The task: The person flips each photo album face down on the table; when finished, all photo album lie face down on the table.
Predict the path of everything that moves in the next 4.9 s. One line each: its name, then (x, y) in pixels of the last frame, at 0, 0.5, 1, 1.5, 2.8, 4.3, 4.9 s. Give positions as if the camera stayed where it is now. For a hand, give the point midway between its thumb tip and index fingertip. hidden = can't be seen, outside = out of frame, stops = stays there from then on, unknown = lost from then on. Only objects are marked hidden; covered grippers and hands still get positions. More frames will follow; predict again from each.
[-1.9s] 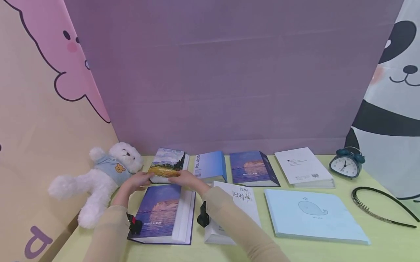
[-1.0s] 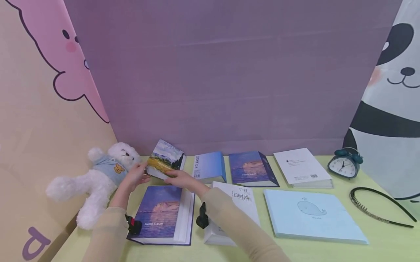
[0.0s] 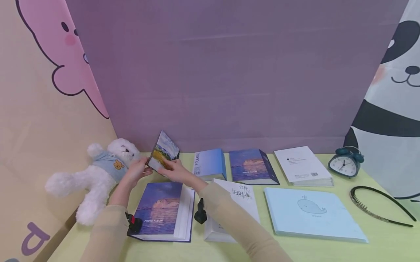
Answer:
wheat field painting photo album: (163, 154) (163, 153) (167, 153) (168, 154) (171, 161) (170, 163) (167, 165)
left hand: (159, 158) (159, 155) (165, 152) (167, 157) (174, 170) (175, 171) (189, 160)
right hand: (171, 162) (170, 160) (174, 151) (176, 152) (188, 163) (184, 168) (202, 153)

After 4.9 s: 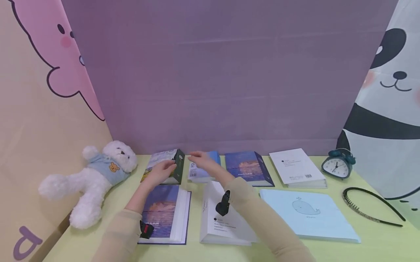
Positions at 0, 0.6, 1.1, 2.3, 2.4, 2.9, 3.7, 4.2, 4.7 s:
left hand: (185, 162) (210, 164) (232, 176) (275, 206) (275, 207) (275, 214) (272, 203) stops
right hand: (198, 155) (234, 162) (253, 174) (287, 212) (288, 214) (285, 219) (284, 213) (282, 214) (284, 202)

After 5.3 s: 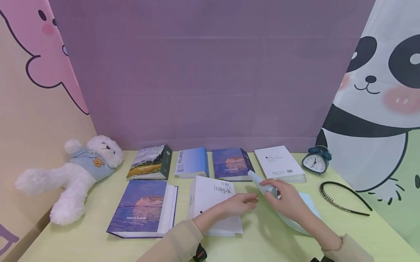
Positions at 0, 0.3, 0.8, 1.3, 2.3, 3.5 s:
light blue whale photo album: (286, 204) (281, 203) (276, 191) (274, 176) (278, 177) (282, 200)
left hand: (263, 197) (268, 194) (268, 187) (269, 186) (271, 191) (269, 212)
right hand: (269, 186) (270, 180) (279, 167) (293, 158) (308, 160) (320, 191)

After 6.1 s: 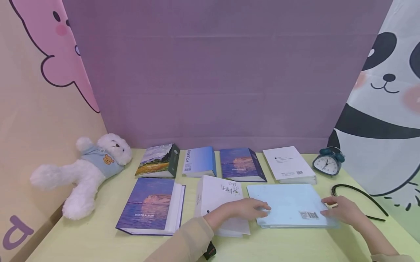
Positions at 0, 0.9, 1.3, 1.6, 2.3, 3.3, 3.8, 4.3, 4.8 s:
white photo album with Chinese lettering: (222, 205) (222, 205) (222, 205) (222, 205) (223, 206) (223, 205) (218, 201) (217, 199) (215, 197)
left hand: (275, 208) (233, 182) (219, 182) (211, 184) (208, 195) (209, 195) (205, 181) stops
right hand: (325, 204) (273, 184) (252, 187) (241, 189) (238, 203) (237, 198) (235, 196) (229, 194) (224, 185)

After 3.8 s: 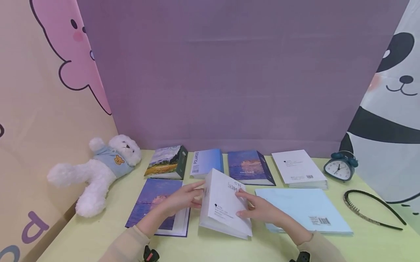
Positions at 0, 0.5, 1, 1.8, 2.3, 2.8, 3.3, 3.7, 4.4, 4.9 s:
white photo album with Chinese lettering: (226, 204) (224, 201) (222, 199) (220, 193) (233, 195) (241, 199) (229, 204) stops
left hand: (212, 183) (211, 181) (213, 182) (218, 176) (230, 184) (236, 194) (229, 197) (226, 197) stops
right hand: (243, 199) (237, 197) (231, 187) (233, 176) (245, 176) (256, 177) (252, 189) (253, 190) stops

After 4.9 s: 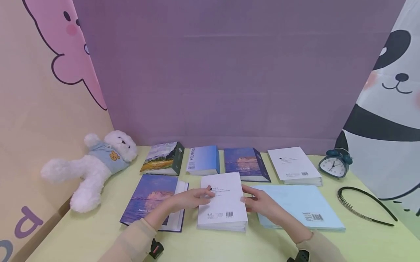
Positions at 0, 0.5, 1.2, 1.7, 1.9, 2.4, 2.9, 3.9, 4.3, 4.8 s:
purple seascape photo album: (156, 202) (156, 202) (156, 202) (156, 202) (156, 202) (156, 202) (156, 202) (154, 199) (152, 195) (152, 192)
left hand: (221, 195) (221, 196) (209, 185) (190, 179) (183, 178) (161, 176) (150, 184) (150, 180) (149, 172) (150, 169)
right hand: (246, 189) (246, 189) (240, 183) (216, 180) (205, 182) (184, 188) (177, 196) (177, 199) (174, 196) (162, 188)

